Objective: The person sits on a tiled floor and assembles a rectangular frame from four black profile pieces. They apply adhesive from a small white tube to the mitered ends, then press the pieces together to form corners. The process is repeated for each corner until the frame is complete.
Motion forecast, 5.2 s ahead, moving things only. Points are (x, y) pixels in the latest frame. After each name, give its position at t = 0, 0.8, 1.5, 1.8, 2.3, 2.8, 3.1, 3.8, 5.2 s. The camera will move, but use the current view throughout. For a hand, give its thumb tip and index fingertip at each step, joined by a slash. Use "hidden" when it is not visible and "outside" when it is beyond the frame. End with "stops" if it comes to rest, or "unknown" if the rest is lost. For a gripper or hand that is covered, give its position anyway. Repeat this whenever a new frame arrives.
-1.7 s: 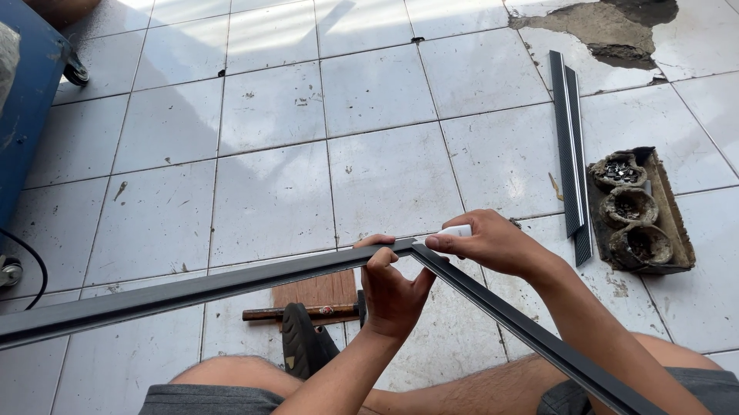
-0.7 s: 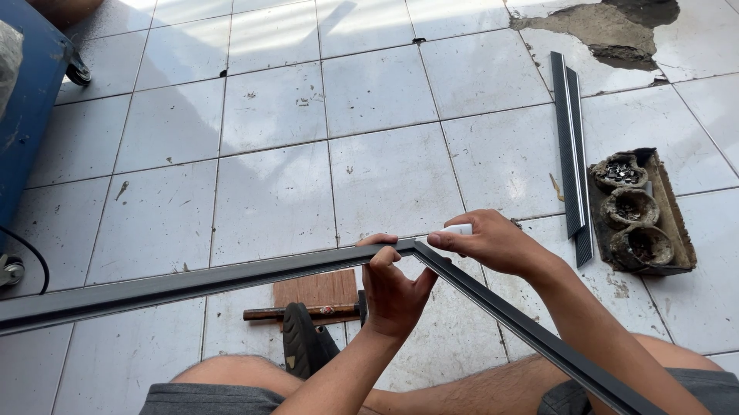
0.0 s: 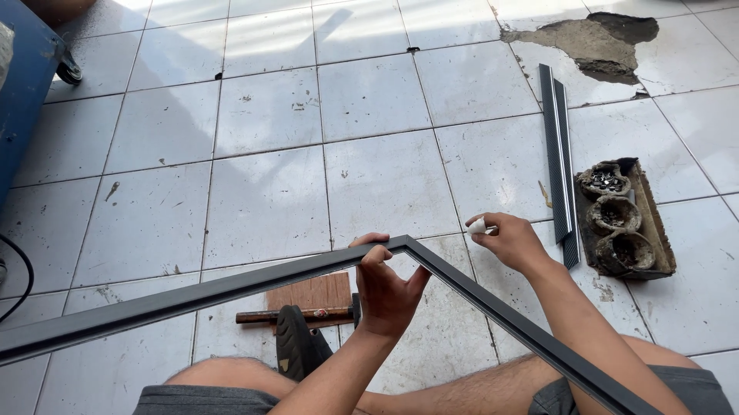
L-shaped black frame half: (405, 243) (412, 253) (410, 258) (412, 250) (415, 255) (405, 246) (395, 253) (417, 255) (418, 245)
small white adhesive tube: (478, 227) hidden hidden hidden hidden hidden hidden hidden (477, 242)
left hand: (435, 256)/(391, 255) (442, 266)/(402, 263) (441, 267)/(403, 265) (437, 266)/(399, 263) (446, 270)/(404, 265) (434, 262)/(391, 253) (428, 253)/(382, 229) (417, 247)/(375, 236) (382, 238)/(387, 242)
right hand: (473, 238)/(474, 224) (415, 238)/(408, 224) (411, 242)/(404, 228) (457, 203)/(446, 216) (424, 234)/(424, 234) (425, 235)/(414, 237) (428, 252)/(411, 216) (438, 215)/(422, 214) (505, 213)/(514, 225)

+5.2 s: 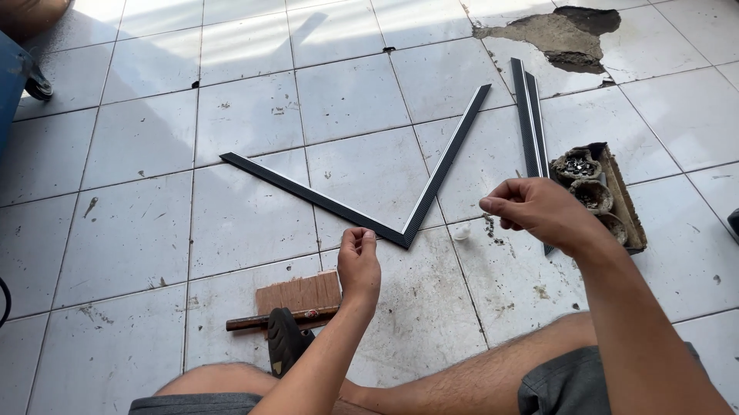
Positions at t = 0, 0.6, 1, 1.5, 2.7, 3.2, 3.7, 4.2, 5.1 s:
black mitered profile strip: (539, 156) (539, 156) (550, 151) (409, 144) (300, 241) (300, 241) (300, 241) (301, 241) (299, 258)
black mitered profile strip: (527, 144) (527, 144) (527, 144) (527, 144) (470, 107) (391, 202) (387, 132) (443, 161) (418, 171)
left hand: (369, 234)/(374, 238) (366, 236)/(379, 248) (374, 236)/(383, 248) (406, 230)/(409, 226) (374, 231)/(338, 195) (368, 229)/(352, 227) (390, 221)/(382, 197) (380, 246)/(369, 225) (402, 271)/(398, 257)
right hand: (485, 201)/(494, 212) (543, 230)/(553, 230) (549, 223)/(552, 227) (463, 226)/(461, 245) (502, 179)/(490, 174) (535, 148)/(504, 162) (412, 227)/(404, 240) (427, 223)/(417, 239) (419, 250)/(428, 243)

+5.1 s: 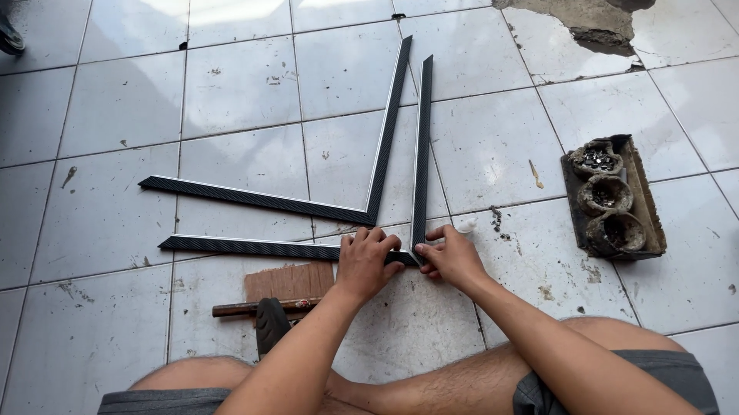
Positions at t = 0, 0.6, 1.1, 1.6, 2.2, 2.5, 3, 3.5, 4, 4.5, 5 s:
left hand: (398, 265)/(395, 250) (399, 267)/(394, 255) (402, 267)/(398, 254) (400, 264)/(397, 250) (402, 266)/(401, 250) (402, 265)/(401, 250) (401, 265)/(397, 253) (402, 267)/(399, 252) (402, 266)/(403, 247) (402, 261)/(412, 241) (407, 262)/(419, 253)
right hand: (418, 246)/(429, 238) (420, 239)/(427, 251) (418, 241)/(426, 255) (416, 242)/(424, 258) (415, 244)/(423, 258) (414, 244)/(422, 257) (413, 246)/(423, 258) (413, 246)/(423, 258) (413, 247)/(421, 257) (416, 254)/(423, 260) (421, 275)/(425, 285)

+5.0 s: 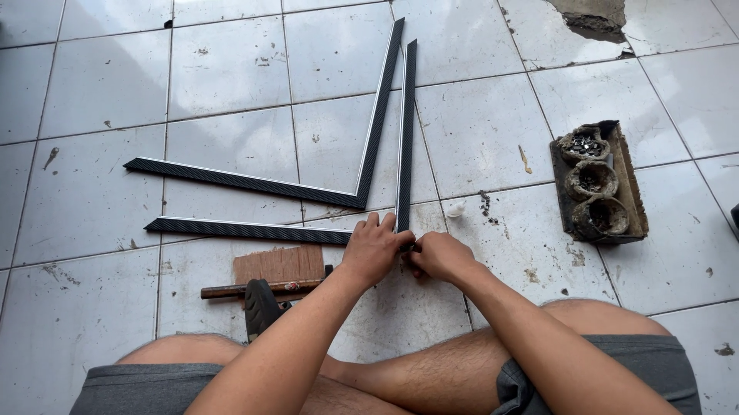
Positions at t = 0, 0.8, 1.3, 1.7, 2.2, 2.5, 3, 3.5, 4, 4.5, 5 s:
left hand: (398, 244)/(410, 236) (395, 248)/(406, 240) (390, 247)/(400, 221) (394, 248)/(400, 221) (393, 247)/(404, 223) (394, 246)/(408, 221) (393, 246)/(410, 226) (393, 244)/(410, 229) (399, 245)/(411, 235) stops
right hand: (411, 257)/(415, 268) (487, 250)/(495, 258) (422, 241)/(423, 251) (412, 232)/(417, 248) (408, 234)/(412, 250) (408, 234)/(414, 250) (408, 233)/(417, 252) (409, 233)/(416, 254) (411, 241)/(419, 260) (470, 247)/(468, 250) (457, 209)/(464, 193)

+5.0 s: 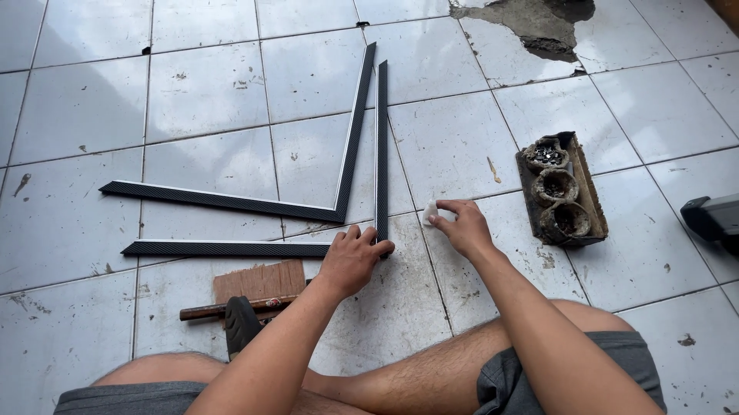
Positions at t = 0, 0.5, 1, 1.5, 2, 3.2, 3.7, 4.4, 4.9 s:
small white adhesive tube: (431, 214) (413, 213) (419, 215) (413, 255) (403, 259) (423, 244) (440, 206) (438, 192) (438, 192)
right hand: (431, 219)/(437, 204) (424, 212)/(431, 202) (416, 225)/(424, 217) (423, 266)/(425, 256) (415, 271)/(420, 261) (429, 255)/(427, 243) (433, 217)/(436, 203) (404, 276)/(417, 274) (393, 258)/(411, 269)

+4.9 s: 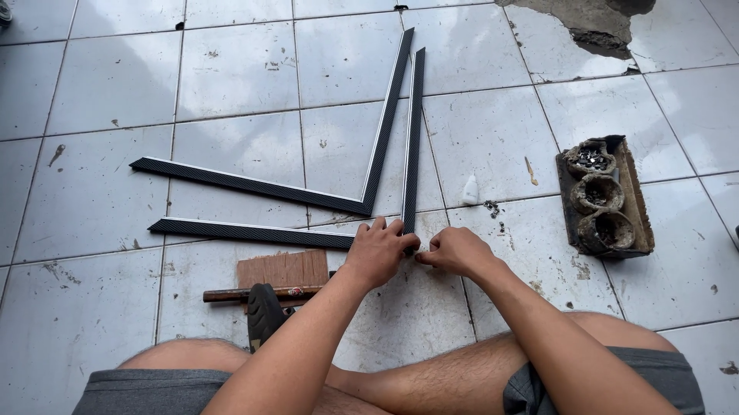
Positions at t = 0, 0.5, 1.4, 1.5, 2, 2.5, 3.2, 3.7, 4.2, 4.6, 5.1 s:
black mitered profile strip: (279, 236) (280, 237) (280, 235) (279, 233) (284, 235) (282, 235) (285, 237) (291, 247) (280, 237) (230, 84) (276, 88)
black mitered profile strip: (413, 149) (414, 150) (416, 150) (416, 149) (419, 152) (417, 151) (418, 151) (430, 162) (442, 181) (565, 103) (555, 213)
left hand: (402, 252)/(414, 244) (404, 253)/(414, 247) (413, 249)/(398, 212) (414, 247)/(399, 212) (401, 223)/(392, 239) (404, 264)/(395, 237) (404, 254)/(394, 237) (429, 268)/(416, 279) (381, 254)/(366, 253) (374, 213)/(345, 193) (393, 241)/(374, 169)
right hand: (420, 256)/(438, 269) (437, 224)/(450, 254) (485, 190)/(487, 184) (497, 183)/(498, 180) (470, 204)/(480, 194) (481, 200)/(486, 189) (441, 212)/(439, 213) (423, 215)/(416, 213) (412, 246)/(411, 235) (412, 224)/(418, 209) (401, 235)/(419, 225)

